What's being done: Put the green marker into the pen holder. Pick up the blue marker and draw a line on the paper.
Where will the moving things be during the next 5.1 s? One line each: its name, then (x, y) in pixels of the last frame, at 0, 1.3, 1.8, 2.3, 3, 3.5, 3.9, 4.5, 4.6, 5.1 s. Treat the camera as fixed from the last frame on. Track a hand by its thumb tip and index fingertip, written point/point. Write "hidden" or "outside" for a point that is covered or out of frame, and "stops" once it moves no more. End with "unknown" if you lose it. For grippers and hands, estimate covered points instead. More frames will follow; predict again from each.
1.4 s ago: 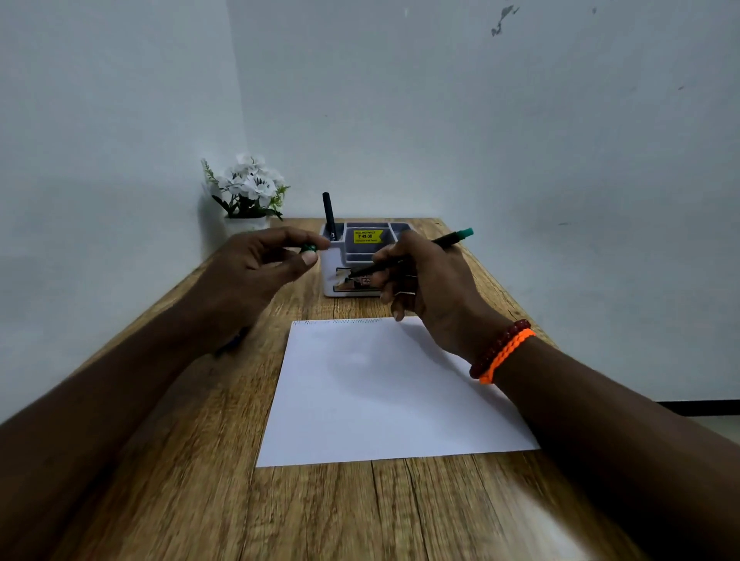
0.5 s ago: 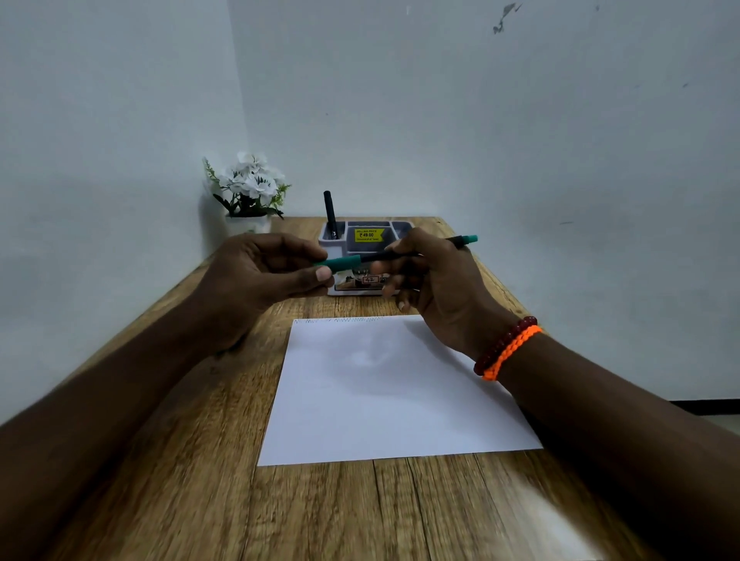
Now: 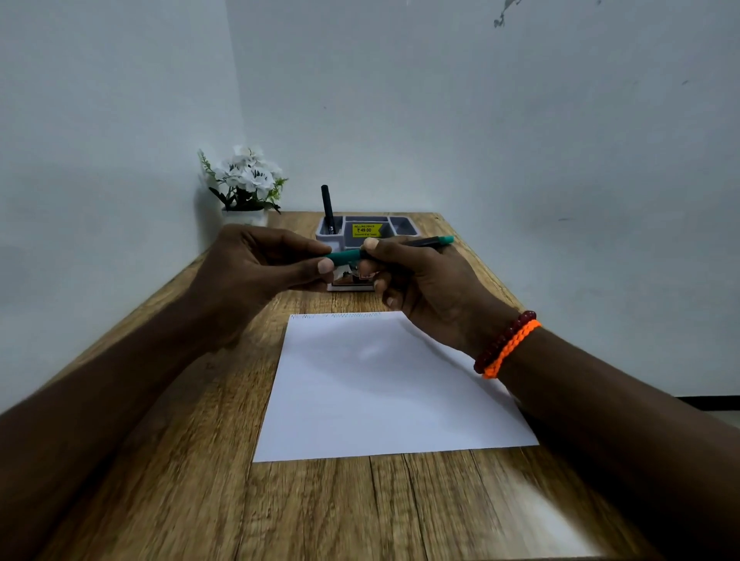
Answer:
green marker: (391, 249) (375, 203) (351, 179) (347, 198) stops
thick blue marker: hidden hidden (273, 297) hidden hidden (261, 282) (357, 281) (372, 290) stops
left hand: (323, 271)/(327, 248) (318, 272)/(321, 279) (311, 273)/(313, 277) (291, 279)/(289, 271) (270, 286)/(243, 287) (280, 254)/(259, 270) (341, 250)/(354, 274) (331, 257)/(339, 263) (330, 259)/(338, 265) (332, 264)/(337, 261)
right hand: (368, 249)/(363, 252) (380, 215)/(387, 148) (351, 170)/(347, 133) (357, 185)/(364, 141) (341, 315)/(345, 311) (343, 289)/(347, 291) (346, 238)/(323, 243) (343, 263)/(348, 301) stops

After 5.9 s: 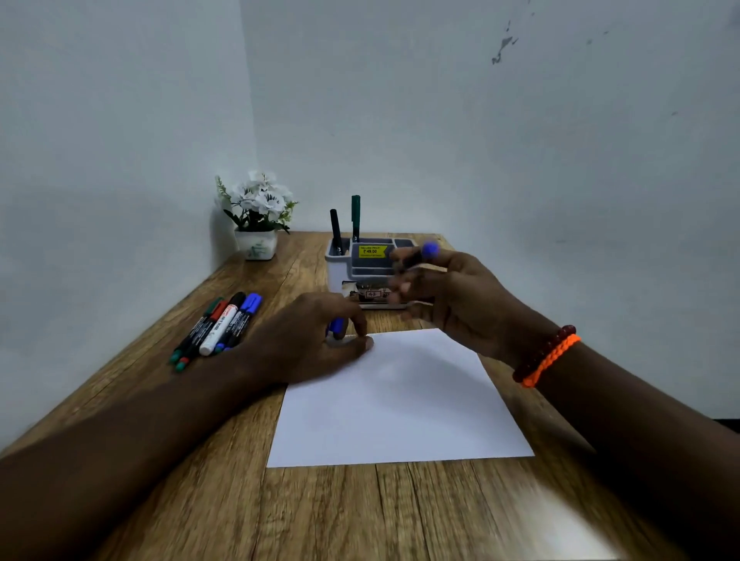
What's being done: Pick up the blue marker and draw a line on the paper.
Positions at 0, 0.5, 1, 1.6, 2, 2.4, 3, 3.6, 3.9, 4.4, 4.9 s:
thick blue marker: (414, 261) (436, 295) (429, 296) (428, 297) (430, 296) (432, 296) (436, 296) (438, 295) (441, 295) stops
right hand: (404, 286)/(389, 263) (407, 306)/(409, 319) (401, 307)/(408, 319) (399, 310)/(407, 320) (402, 310)/(410, 323) (401, 308)/(411, 319) (404, 305)/(417, 318) (405, 306)/(421, 317) (406, 303)/(422, 315) (408, 303)/(425, 313) (409, 301)/(429, 312)

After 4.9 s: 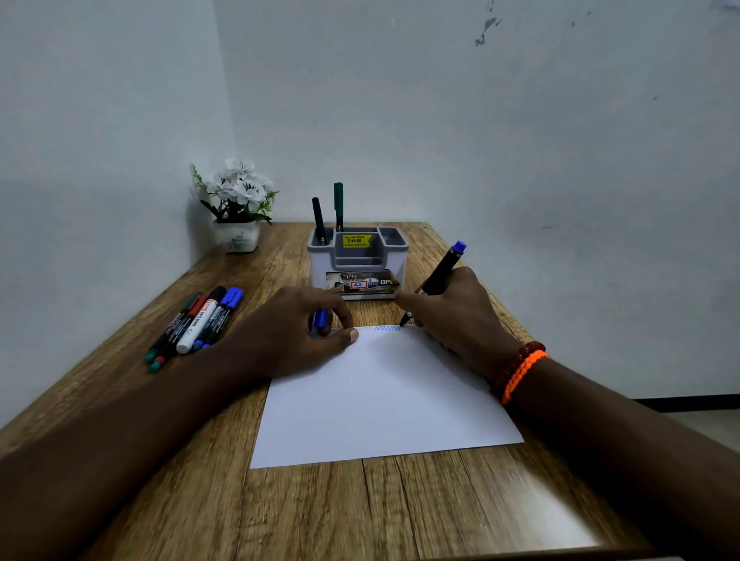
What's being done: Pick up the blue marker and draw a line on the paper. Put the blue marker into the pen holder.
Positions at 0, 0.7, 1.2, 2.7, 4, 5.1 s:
thick blue marker: (434, 283) (439, 282) (441, 280) (412, 271) (388, 289) (391, 169)
left hand: (358, 332)/(351, 325) (357, 332)/(353, 323) (358, 331)/(351, 323) (345, 312)/(346, 280) (346, 307)/(352, 279) (343, 308)/(345, 304)
right hand: (396, 290)/(416, 301) (403, 292)/(422, 303) (405, 288)/(424, 299) (409, 270)/(402, 274) (391, 291)/(394, 293) (400, 174)/(398, 122)

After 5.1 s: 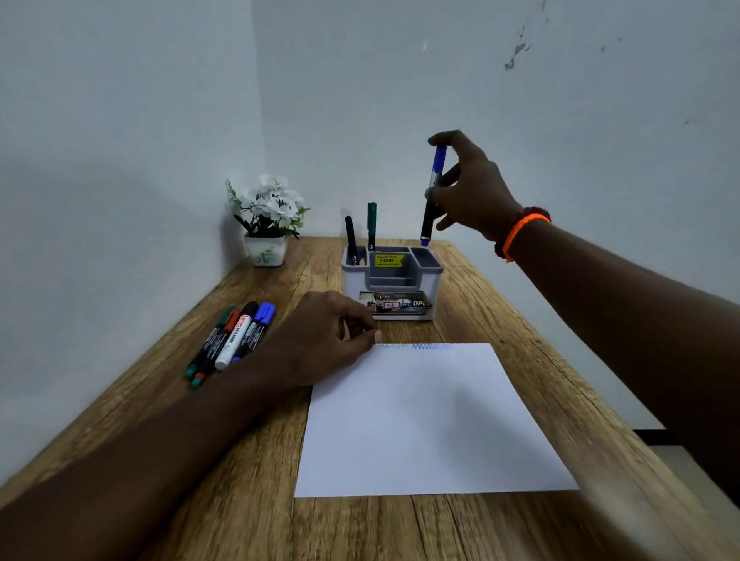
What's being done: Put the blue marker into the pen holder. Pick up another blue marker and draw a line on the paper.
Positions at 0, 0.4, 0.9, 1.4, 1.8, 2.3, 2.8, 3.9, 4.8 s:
thick blue marker: (432, 194) (415, 234) stops
thin blue marker with teal end: (257, 333) (257, 333) (257, 333) (257, 333) (254, 345) (265, 341) (306, 323) (410, 310) (483, 302)
left hand: (380, 332)/(381, 327) (382, 334)/(381, 332) (377, 332)/(378, 331) (270, 292)/(267, 282) (283, 319)/(270, 308) (295, 314)/(274, 309) (319, 275)/(321, 288) (375, 289)/(376, 300) (392, 363)/(388, 343)
right hand: (436, 197)/(436, 146) (413, 239)/(411, 200) (424, 223)/(438, 187) (374, 369)/(375, 367) (373, 372)/(373, 368) (373, 372)/(369, 365) (376, 315)/(384, 322) (382, 300)/(371, 309) (462, 293)/(467, 299)

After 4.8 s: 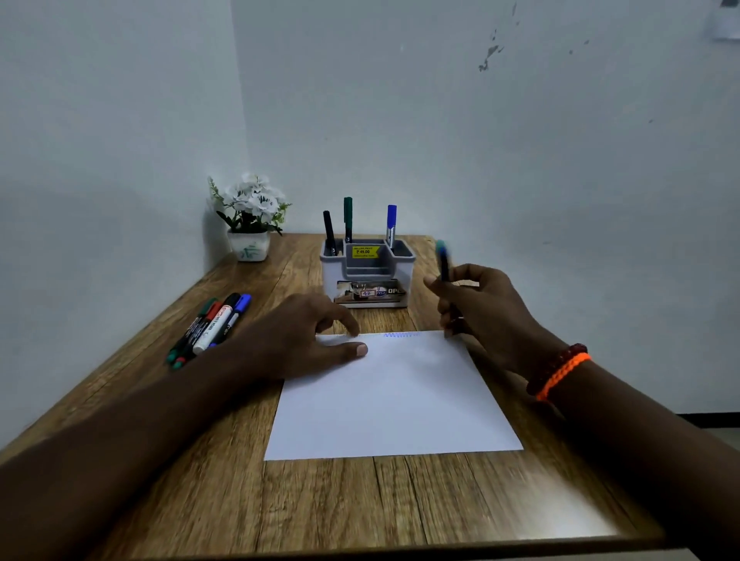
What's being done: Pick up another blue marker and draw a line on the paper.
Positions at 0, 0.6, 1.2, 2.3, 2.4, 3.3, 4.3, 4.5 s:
thin blue marker with teal end: (447, 286) (466, 291) (461, 294) (466, 292) (465, 292) (471, 291) (476, 289) (477, 290)
right hand: (430, 280)/(436, 285) (429, 311)/(435, 326) (425, 312)/(433, 327) (429, 310)/(440, 320) (429, 311)/(440, 319) (431, 308)/(447, 312) (435, 305)/(454, 309) (438, 306)/(457, 309)

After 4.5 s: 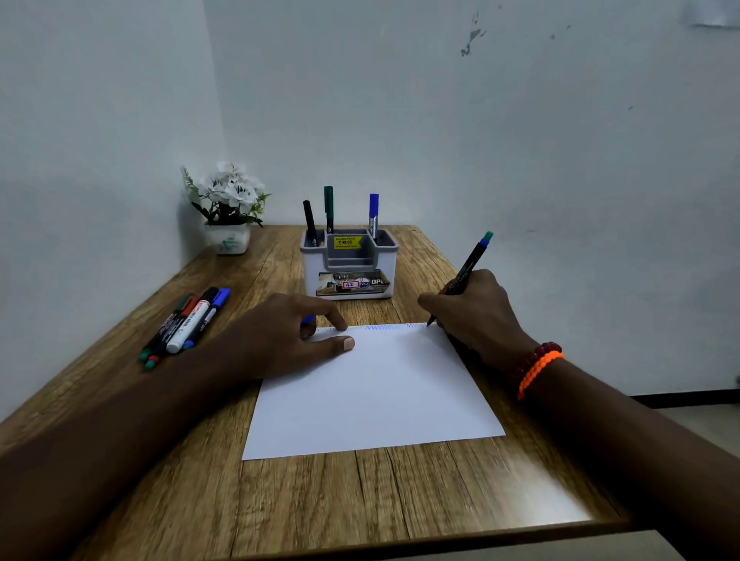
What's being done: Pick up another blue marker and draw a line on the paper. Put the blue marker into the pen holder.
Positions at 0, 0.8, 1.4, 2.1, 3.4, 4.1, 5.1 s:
thin blue marker with teal end: (460, 279) (464, 277) (467, 277) (472, 275) (433, 282) (404, 290) (370, 300)
left hand: (351, 337)/(346, 328) (351, 336)/(347, 326) (351, 338)/(345, 328) (352, 337)/(347, 327) (334, 287)/(338, 281) (354, 312)/(357, 294) (325, 279)/(332, 261)
right hand: (421, 296)/(440, 298) (426, 295)/(444, 298) (429, 294)/(448, 295) (433, 293)/(452, 293) (412, 281)/(407, 288) (389, 291)/(389, 292) (383, 309)/(383, 307)

